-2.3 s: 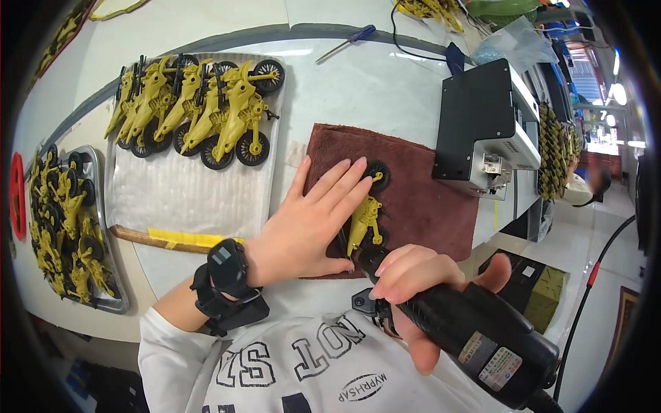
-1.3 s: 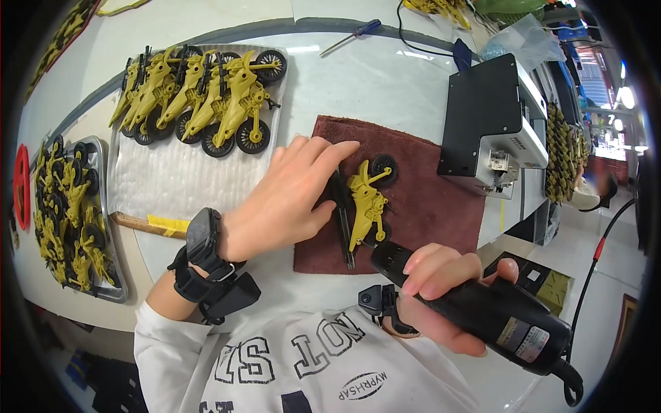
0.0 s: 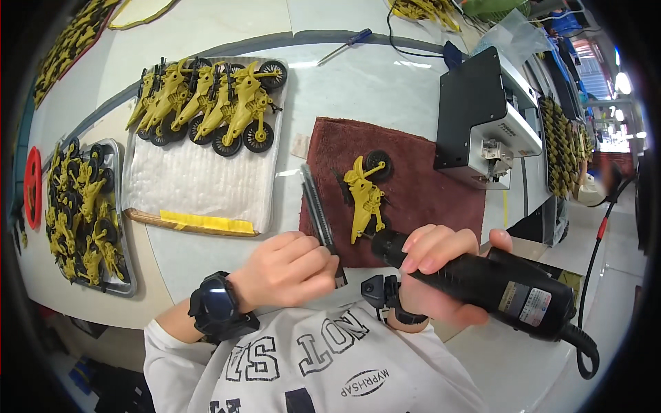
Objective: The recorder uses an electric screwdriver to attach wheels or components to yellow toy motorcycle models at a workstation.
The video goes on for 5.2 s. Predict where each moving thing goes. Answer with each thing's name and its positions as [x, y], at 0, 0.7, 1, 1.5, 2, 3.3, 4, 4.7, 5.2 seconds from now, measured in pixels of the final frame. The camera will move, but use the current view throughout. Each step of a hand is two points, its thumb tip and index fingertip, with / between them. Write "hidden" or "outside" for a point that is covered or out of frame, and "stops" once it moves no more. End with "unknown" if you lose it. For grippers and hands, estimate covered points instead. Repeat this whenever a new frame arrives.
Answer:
black electric screwdriver: [483, 283] [485, 278] [485, 278] [486, 274] [486, 277] [486, 276] [469, 285] [474, 274] [486, 259]
long black utility knife: [321, 220] [337, 221] [335, 221] [341, 221] stops
left hand: [324, 259]/[327, 262] [339, 263]/[329, 184] [329, 264]/[328, 190] [338, 262]/[332, 185] [343, 267]/[337, 179] [347, 254]/[370, 176] [352, 244]/[366, 176] [346, 263]/[367, 177] [344, 255]/[367, 175]
right hand: [452, 315]/[508, 230] [483, 336]/[510, 222] [487, 336]/[515, 221] [492, 338]/[518, 218] [491, 339]/[518, 219] [484, 332]/[509, 214] [427, 347]/[484, 223] [466, 344]/[500, 213] [499, 322]/[517, 198]

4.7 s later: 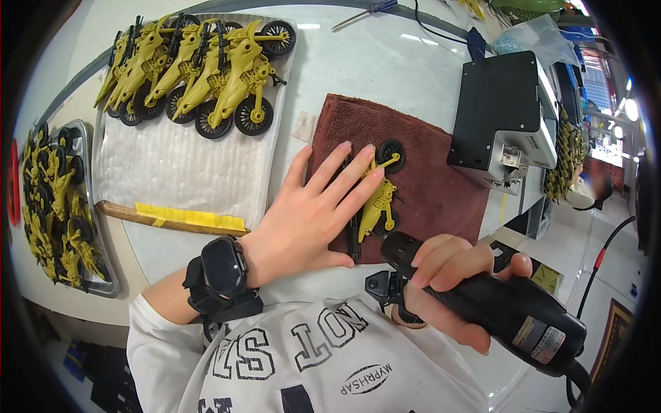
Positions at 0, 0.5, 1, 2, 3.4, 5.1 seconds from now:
black electric screwdriver: [494, 308] [504, 289] [504, 292] [516, 293] [508, 299] [502, 313]
long black utility knife: [354, 227] [354, 227] [354, 227] [354, 227] [347, 216] [361, 202]
left hand: [347, 261]/[381, 172] [345, 252]/[382, 170] [345, 248]/[379, 166] [329, 180]/[369, 145] [304, 181]/[323, 156] [337, 147]/[364, 151]
right hand: [474, 368]/[532, 254] [504, 350]/[544, 232] [502, 354]/[545, 233] [526, 341]/[553, 243] [514, 344]/[539, 250] [500, 349]/[538, 265]

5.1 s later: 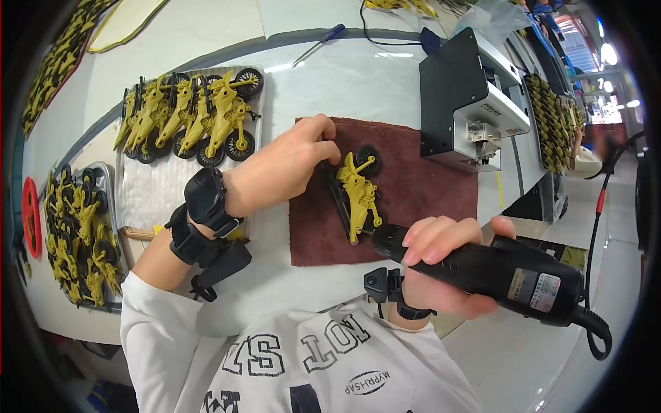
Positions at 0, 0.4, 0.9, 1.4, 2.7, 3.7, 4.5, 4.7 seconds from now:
black electric screwdriver: [483, 272] [481, 266] [479, 265] [482, 264] [466, 262] [560, 168] [472, 165] [467, 160]
left hand: [312, 160]/[335, 159] [313, 160]/[335, 159] [312, 160]/[335, 159] [313, 168]/[335, 160] [342, 246]/[361, 170] [343, 238]/[354, 167] [344, 236]/[349, 164] unknown
right hand: [491, 310]/[511, 214] [444, 275]/[504, 213] [446, 279]/[501, 209] [448, 277]/[505, 205] [458, 329]/[485, 205] [594, 184]/[564, 137] [512, 263]/[466, 102] [499, 246]/[461, 97]

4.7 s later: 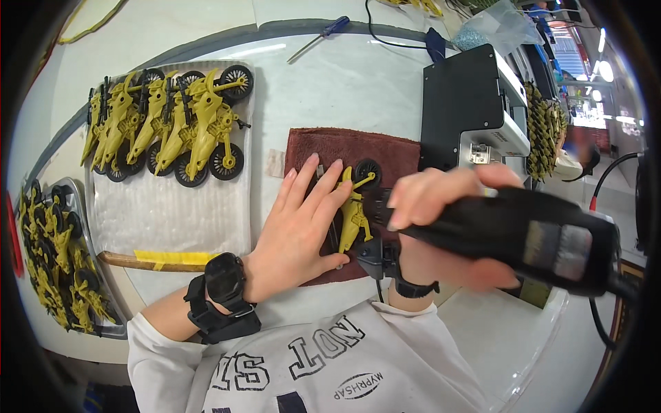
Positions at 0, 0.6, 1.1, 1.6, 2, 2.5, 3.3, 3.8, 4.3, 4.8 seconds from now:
black electric screwdriver: [494, 229] [584, 232] [572, 191] [515, 298] [496, 240] [497, 226] [553, 237] [526, 180] [511, 167] [581, 207]
right hand: [506, 309]/[499, 158] [611, 261]/[605, 192] [596, 200]/[582, 165] [520, 353]/[547, 241] [506, 300]/[503, 174] [485, 282]/[475, 171] [576, 268]/[570, 189] [543, 222]/[502, 115] [511, 199]/[478, 118] [605, 224]/[590, 177]

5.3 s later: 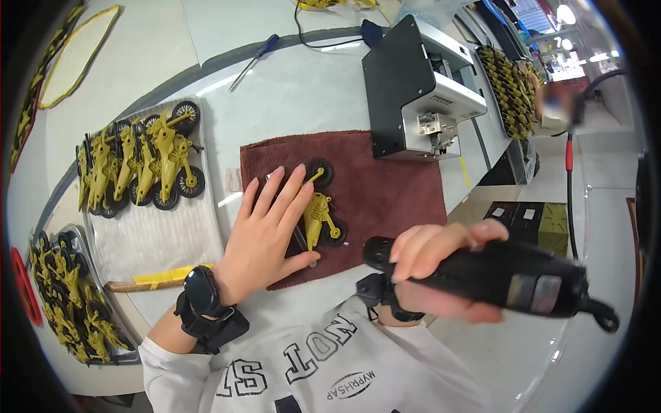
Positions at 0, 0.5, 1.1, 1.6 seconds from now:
black electric screwdriver: [480, 273] [447, 255] [471, 221] [428, 191]
yellow toy motorcycle: [318, 211] [318, 214] [331, 220] [66, 302]
right hand: [494, 335]/[491, 215] [450, 314]/[446, 199] [519, 244]/[489, 170] [477, 161]/[439, 141]

